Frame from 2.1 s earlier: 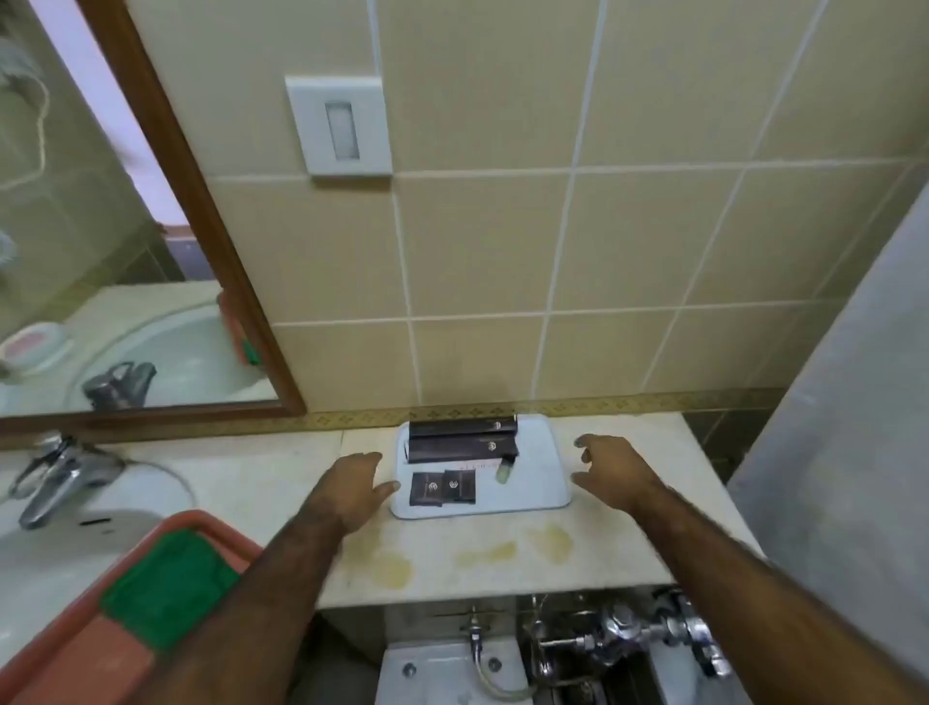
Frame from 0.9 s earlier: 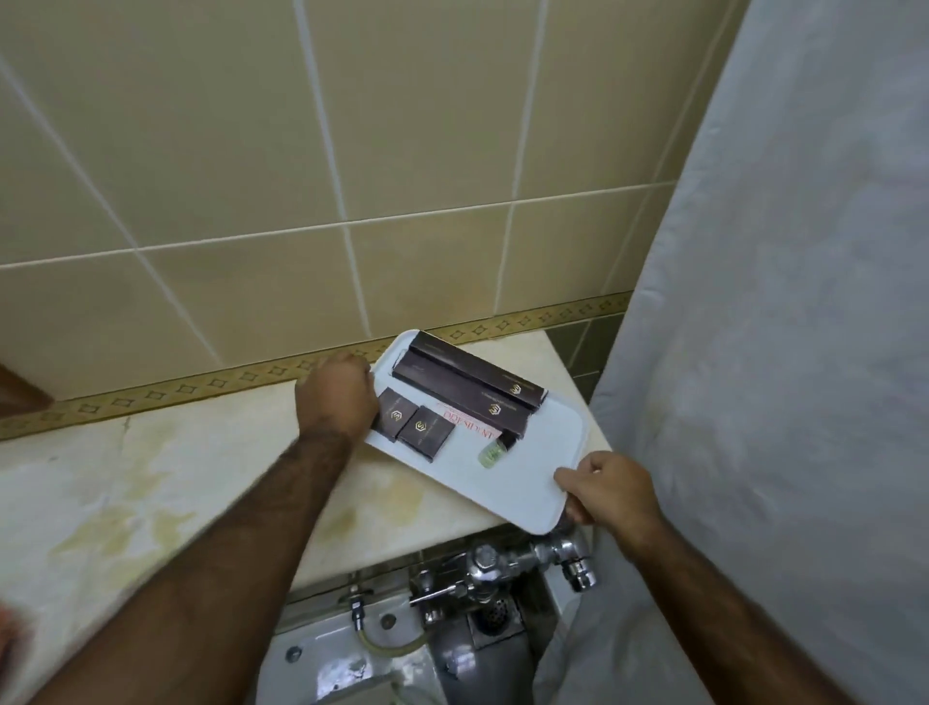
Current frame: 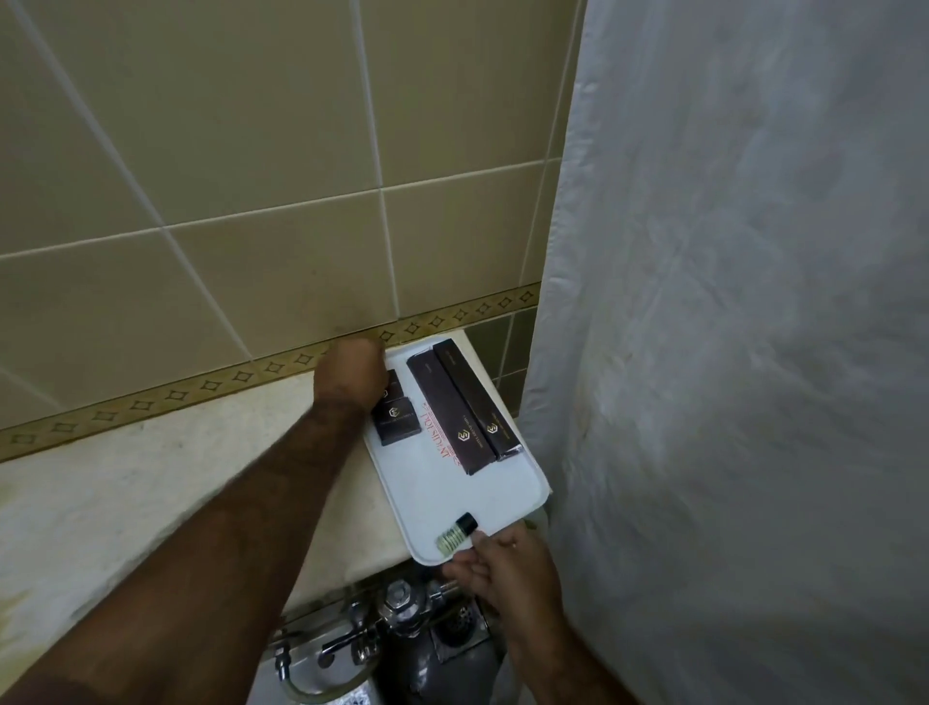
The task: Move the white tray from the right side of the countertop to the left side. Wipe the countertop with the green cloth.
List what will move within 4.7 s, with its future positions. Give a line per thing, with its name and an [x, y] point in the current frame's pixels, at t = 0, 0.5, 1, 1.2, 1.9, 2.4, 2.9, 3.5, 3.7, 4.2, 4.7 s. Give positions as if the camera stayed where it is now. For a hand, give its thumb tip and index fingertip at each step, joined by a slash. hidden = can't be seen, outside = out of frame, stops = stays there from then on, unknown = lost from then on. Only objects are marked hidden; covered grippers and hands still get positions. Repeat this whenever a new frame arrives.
white tray with toiletries: [450, 448] [439, 435] [453, 422] stops
green cloth: outside outside outside outside outside outside outside outside outside [41, 578] outside
left hand: [374, 362]/[376, 362] [344, 394]/[322, 353] outside outside outside outside outside [19, 482]/outside [82, 577]/[72, 530] [109, 529]/[80, 499] [28, 496]/outside
right hand: [472, 541]/[472, 548] [391, 452]/[421, 387] outside/[55, 388] outside outside outside [37, 562]/[68, 542] [159, 474]/[163, 432] [161, 474]/[160, 431] [168, 467]/[161, 432] [169, 466]/[158, 433]

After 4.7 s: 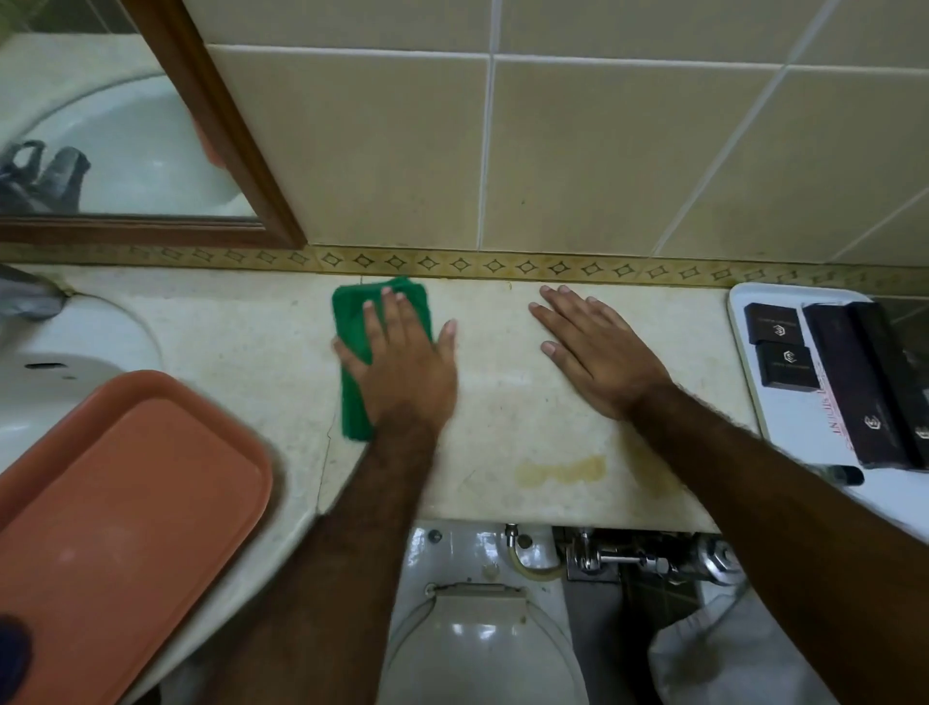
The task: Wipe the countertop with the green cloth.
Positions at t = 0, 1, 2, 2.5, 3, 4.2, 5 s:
green cloth: [383, 359] [578, 456] [647, 402] [663, 463] [637, 431] [528, 428] [469, 381]
left hand: [447, 323]/[397, 298] [597, 418]/[585, 383] [452, 389]/[420, 344] [452, 389]/[421, 344] [452, 390]/[421, 346] [446, 379]/[427, 350] [427, 363]/[418, 357]
right hand: [552, 340]/[537, 302] [575, 302]/[561, 287] [626, 378]/[688, 359] [643, 443]/[710, 425] [619, 417]/[669, 383] [533, 460]/[545, 404] [528, 441]/[548, 434]

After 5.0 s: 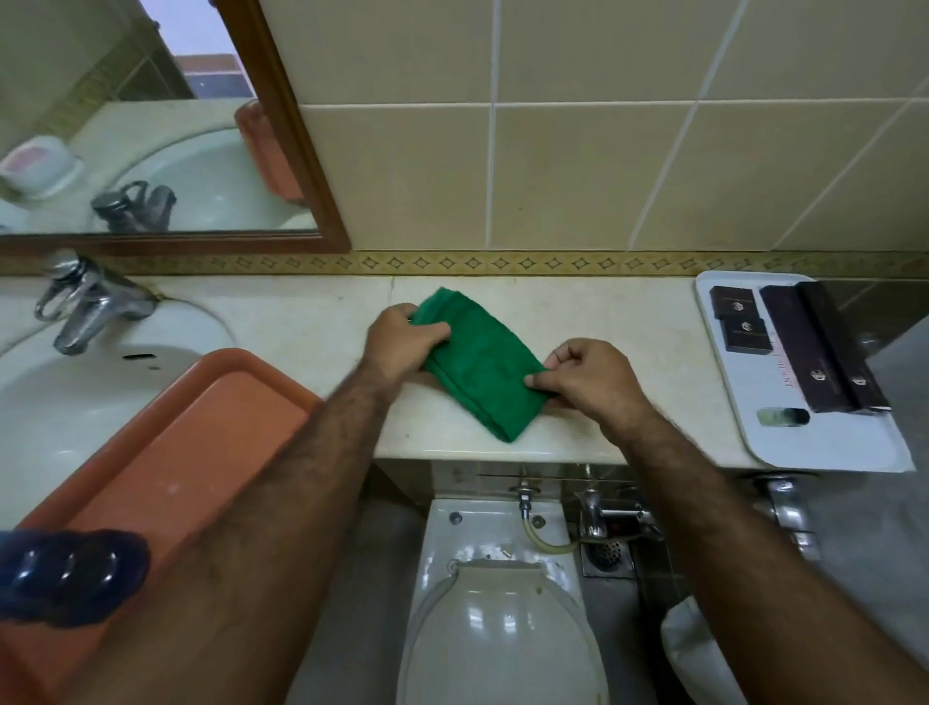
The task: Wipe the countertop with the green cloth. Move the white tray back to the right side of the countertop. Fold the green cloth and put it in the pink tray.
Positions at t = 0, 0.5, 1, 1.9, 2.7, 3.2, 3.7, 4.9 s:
white tray with toiletries: [795, 371] [795, 371] [795, 371] [794, 373] [712, 390] [570, 369] [562, 318] [531, 325]
green cloth: [480, 362] [343, 344] [309, 344] [309, 344] [309, 344] [309, 344] [309, 344] [354, 315]
left hand: [448, 330]/[441, 327] [300, 324]/[274, 309] [449, 283]/[412, 241] [712, 285]/[690, 280] [592, 348]/[571, 345] [451, 404]/[455, 415] [449, 357]/[450, 358] [276, 300]/[275, 293]
right hand: [529, 385]/[544, 379] [380, 346]/[384, 333] [519, 303]/[561, 254] [890, 439]/[878, 485] [830, 437]/[835, 453] [670, 344]/[675, 353] [650, 296]/[657, 304] [374, 313]/[384, 309]

